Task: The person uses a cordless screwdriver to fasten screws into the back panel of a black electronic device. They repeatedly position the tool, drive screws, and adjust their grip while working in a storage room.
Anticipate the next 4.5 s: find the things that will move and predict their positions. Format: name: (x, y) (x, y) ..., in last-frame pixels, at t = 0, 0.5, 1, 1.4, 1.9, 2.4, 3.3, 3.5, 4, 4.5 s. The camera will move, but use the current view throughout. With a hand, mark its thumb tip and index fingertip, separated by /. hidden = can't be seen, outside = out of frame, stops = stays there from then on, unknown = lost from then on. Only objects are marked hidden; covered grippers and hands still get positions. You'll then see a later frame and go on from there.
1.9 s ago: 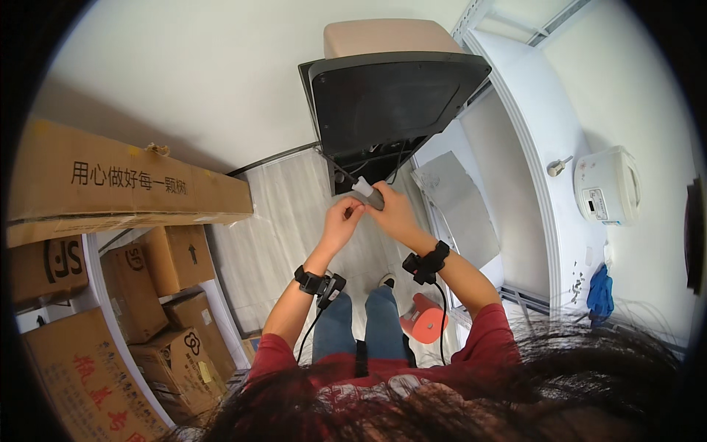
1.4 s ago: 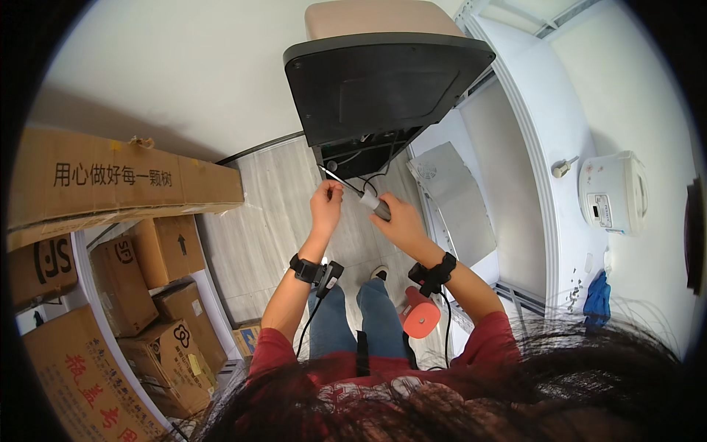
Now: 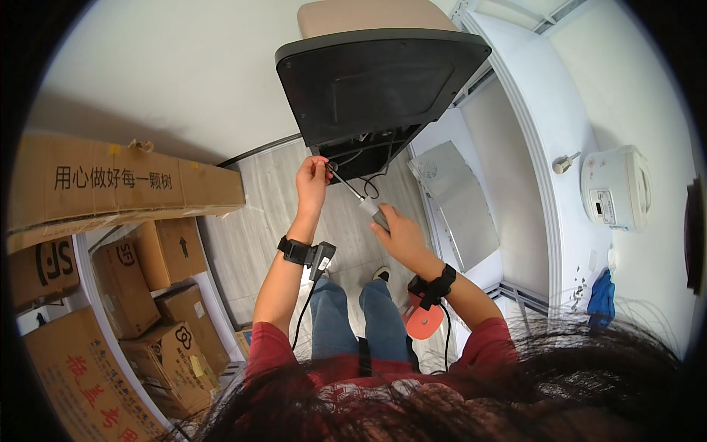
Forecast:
gray and white screwdriver: (368, 206) (353, 195) (353, 194) (347, 188) (341, 189) (340, 190) (335, 189) (335, 189) (334, 191) (343, 191)
left hand: (321, 158)/(329, 160) (311, 153)/(296, 137) (322, 136)/(309, 127) (325, 128)/(309, 115) (328, 127)/(313, 112) (329, 127)/(315, 114) (312, 128)/(301, 123) (314, 129)/(300, 122) (302, 127)/(291, 125) (311, 136)/(295, 131)
right hand: (373, 226)/(381, 209) (357, 220)/(365, 200) (361, 215)/(363, 201) (356, 206)/(357, 196) (349, 203)/(350, 195) (348, 205)/(350, 197) (345, 201)/(342, 203) (345, 200)/(344, 200) (345, 199)/(342, 203) (354, 205)/(359, 200)

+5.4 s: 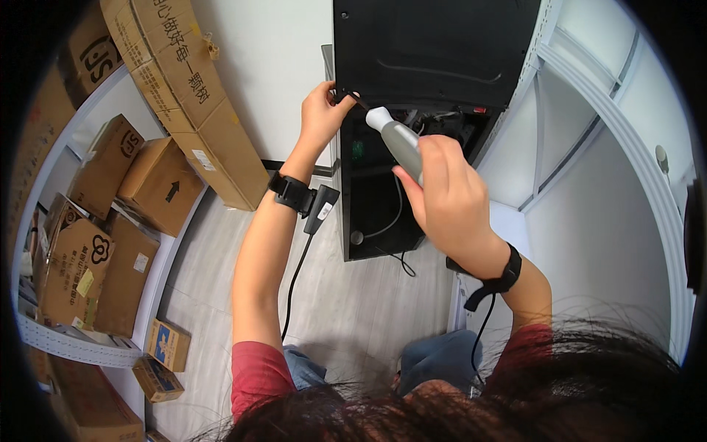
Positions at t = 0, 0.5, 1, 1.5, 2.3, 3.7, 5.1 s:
gray and white screwdriver: (390, 130) (399, 112) (388, 106) (360, 125) (390, 111) (389, 116) (381, 126)
left hand: (357, 93)/(342, 90) (357, 90)/(340, 86) (356, 90)/(338, 84) (358, 92)/(340, 88) (356, 90)/(337, 83) (377, 118)/(378, 93) (376, 139)/(376, 105)
right hand: (397, 168)/(420, 143) (405, 148)/(429, 115) (396, 129)/(394, 99) (372, 161)/(344, 152) (403, 133)/(393, 118) (376, 121)/(416, 134) (398, 165)/(403, 132)

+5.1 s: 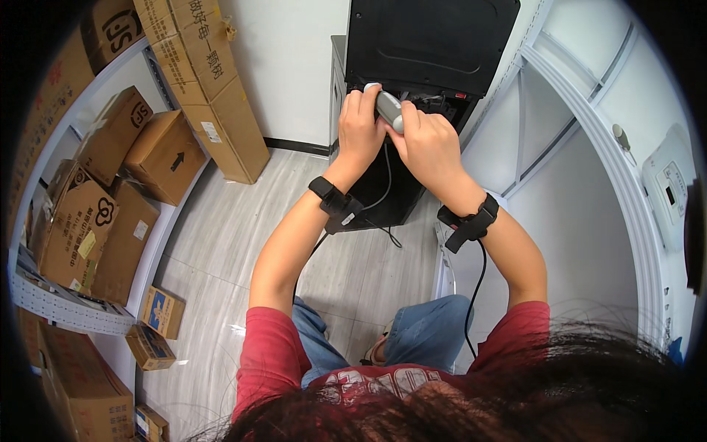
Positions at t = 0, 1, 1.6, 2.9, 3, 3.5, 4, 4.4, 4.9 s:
gray and white screwdriver: (384, 103) (387, 98) (390, 101) (380, 87) (382, 88) (392, 95) (389, 88) (376, 98) (384, 100)
left hand: (378, 113)/(381, 87) (381, 108)/(383, 89) (378, 107)/(384, 85) (366, 79)/(343, 67) stops
right hand: (395, 132)/(401, 107) (395, 125)/(405, 104) (397, 120)/(398, 101) (386, 108)/(390, 92) (386, 107)/(386, 93) (398, 116)/(408, 95) (388, 102)/(404, 89) (398, 121)/(386, 107) (381, 129)/(404, 105)

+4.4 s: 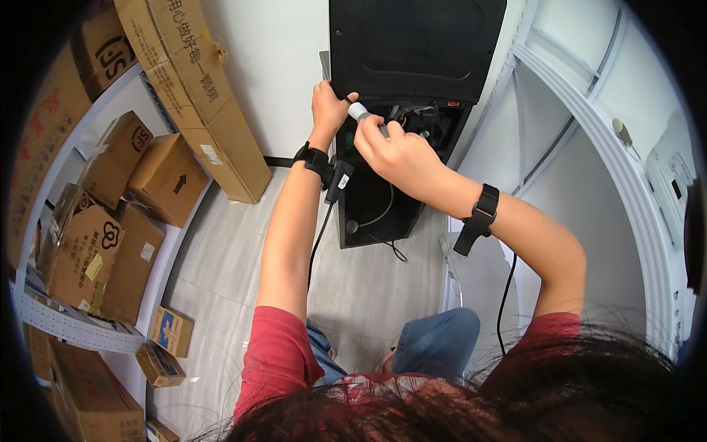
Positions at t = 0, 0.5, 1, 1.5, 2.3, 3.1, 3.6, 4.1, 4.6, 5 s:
gray and white screwdriver: (362, 115) (371, 116) (356, 112) (357, 114) (371, 111) (372, 110) (378, 111) (374, 111) (373, 112) (366, 113)
left hand: (356, 96)/(333, 86) (358, 94)/(334, 88) (359, 96)/(335, 87) (358, 95)/(334, 86) (357, 95)/(334, 86) (358, 94)/(334, 87) (358, 95)/(334, 88) (357, 94)/(334, 88) (350, 103)/(342, 83) (364, 118)/(358, 94)
right hand: (387, 137)/(373, 123) (370, 147)/(392, 120) (371, 131)/(364, 116) (362, 141)/(377, 127) (380, 132)/(389, 115) (387, 133)/(386, 112) (383, 129)/(400, 115) (376, 127)/(399, 115) (372, 116)/(397, 117) (374, 139)/(382, 125)

